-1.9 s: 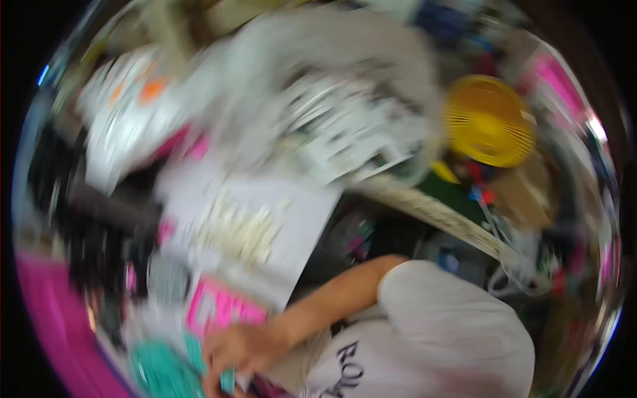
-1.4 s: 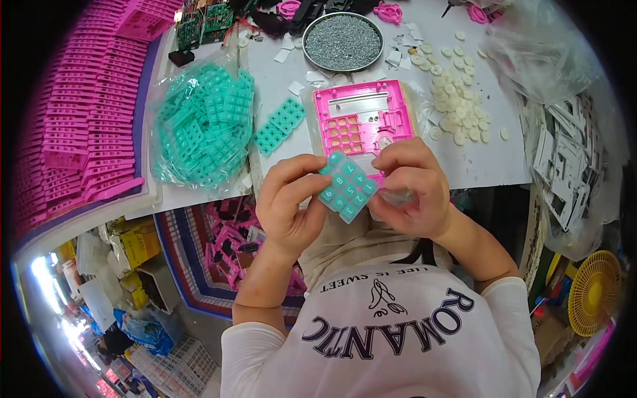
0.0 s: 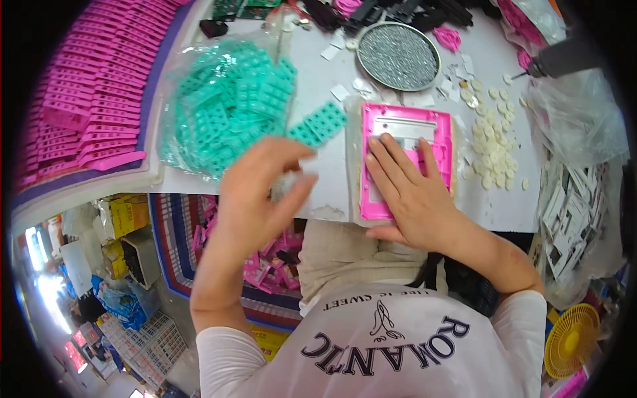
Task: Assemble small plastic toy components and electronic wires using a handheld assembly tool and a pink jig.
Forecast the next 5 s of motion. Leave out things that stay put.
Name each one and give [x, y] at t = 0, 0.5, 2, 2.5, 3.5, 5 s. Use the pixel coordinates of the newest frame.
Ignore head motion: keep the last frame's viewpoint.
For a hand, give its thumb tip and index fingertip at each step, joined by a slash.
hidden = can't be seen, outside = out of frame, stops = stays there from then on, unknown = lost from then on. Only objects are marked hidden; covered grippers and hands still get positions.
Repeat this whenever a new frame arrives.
brown circuit board with wires: hidden hidden [362, 151] [353, 153] [361, 182] [399, 256]
left hand: [306, 172]/[307, 149] [257, 7]/[249, 14] [366, 185]/[347, 143] [363, 181]/[369, 167] [361, 203]/[368, 157] [372, 259]/[374, 204]
right hand: [371, 233]/[376, 159] [372, 234]/[373, 161] [411, 159]/[381, 142] [416, 148]/[400, 151] [418, 181]/[398, 157] [406, 277]/[383, 250]

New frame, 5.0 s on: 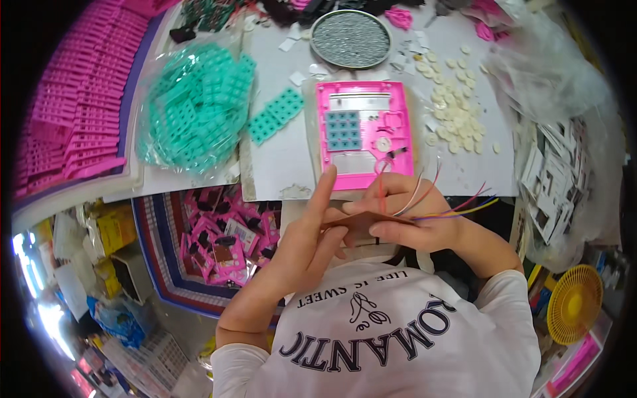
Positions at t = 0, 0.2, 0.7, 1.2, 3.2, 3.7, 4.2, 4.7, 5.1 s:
brown circuit board with wires: [366, 221] [358, 170] [349, 131] stops
gray electric screwdriver: outside outside hidden hidden outside [495, 114] [491, 88] [468, 68] [497, 108]
left hand: [340, 229]/[335, 173] [345, 216]/[358, 199] [356, 210]/[364, 189] [339, 186]/[331, 151] [348, 147]/[348, 146] [355, 154]/[347, 151] [354, 156]/[344, 156] [355, 164]/[345, 161] [352, 157]/[347, 154]
right hand: [374, 238]/[345, 211] [361, 170]/[340, 137] [352, 127]/[337, 102] [351, 125]/[348, 90] outside [386, 118]/[384, 86] [384, 88]/[378, 71] [358, 80]/[367, 77] [395, 115]/[380, 84]

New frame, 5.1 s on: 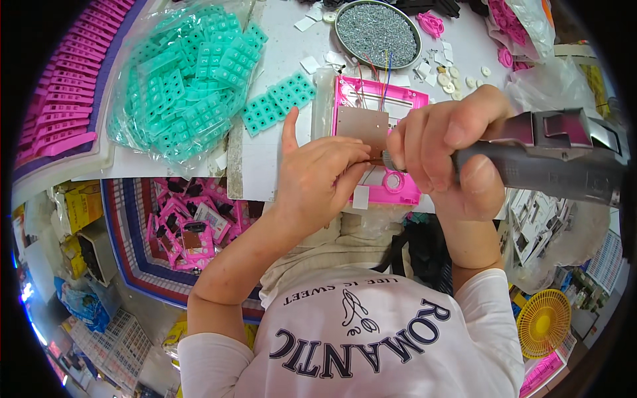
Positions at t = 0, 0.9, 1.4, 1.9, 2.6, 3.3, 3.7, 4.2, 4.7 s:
gray electric screwdriver: [532, 162] [500, 163] [534, 165] [517, 127] [493, 75] hidden hidden [503, 62] [503, 62]
left hand: [362, 166]/[358, 163] [372, 18]/[358, 21] [349, 153]/[350, 152] [343, 148]/[337, 134] [327, 216]/[320, 211] [329, 182]/[334, 174] [336, 182]/[341, 175] [339, 182]/[344, 176] [334, 178]/[336, 174]
right hand: [477, 171]/[460, 121] [357, 169]/[383, 152] [502, 176]/[464, 122] [428, 115]/[414, 89] [407, 99]/[404, 22] [358, 183]/[354, 174] [358, 175]/[361, 168] [356, 179]/[364, 171] [363, 175]/[370, 168]

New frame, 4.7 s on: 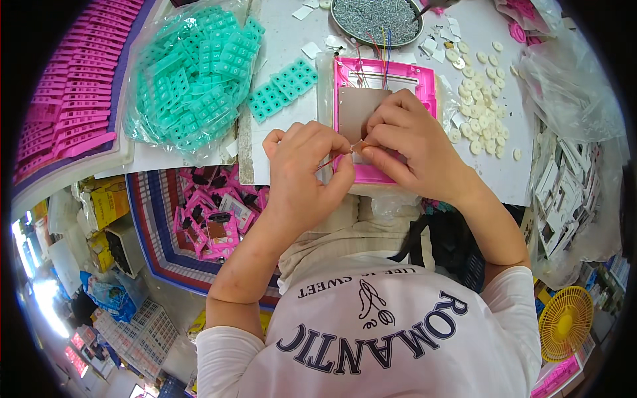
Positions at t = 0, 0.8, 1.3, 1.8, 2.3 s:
left hand: [341, 159]/[342, 155] [353, 163]/[357, 158] [357, 142]/[359, 146] [352, 153]/[362, 139] [352, 155]/[360, 137]
right hand: [369, 154]/[376, 147] [374, 160]/[371, 145] [371, 172]/[367, 158] [376, 171]/[370, 158] [376, 176]/[368, 160]

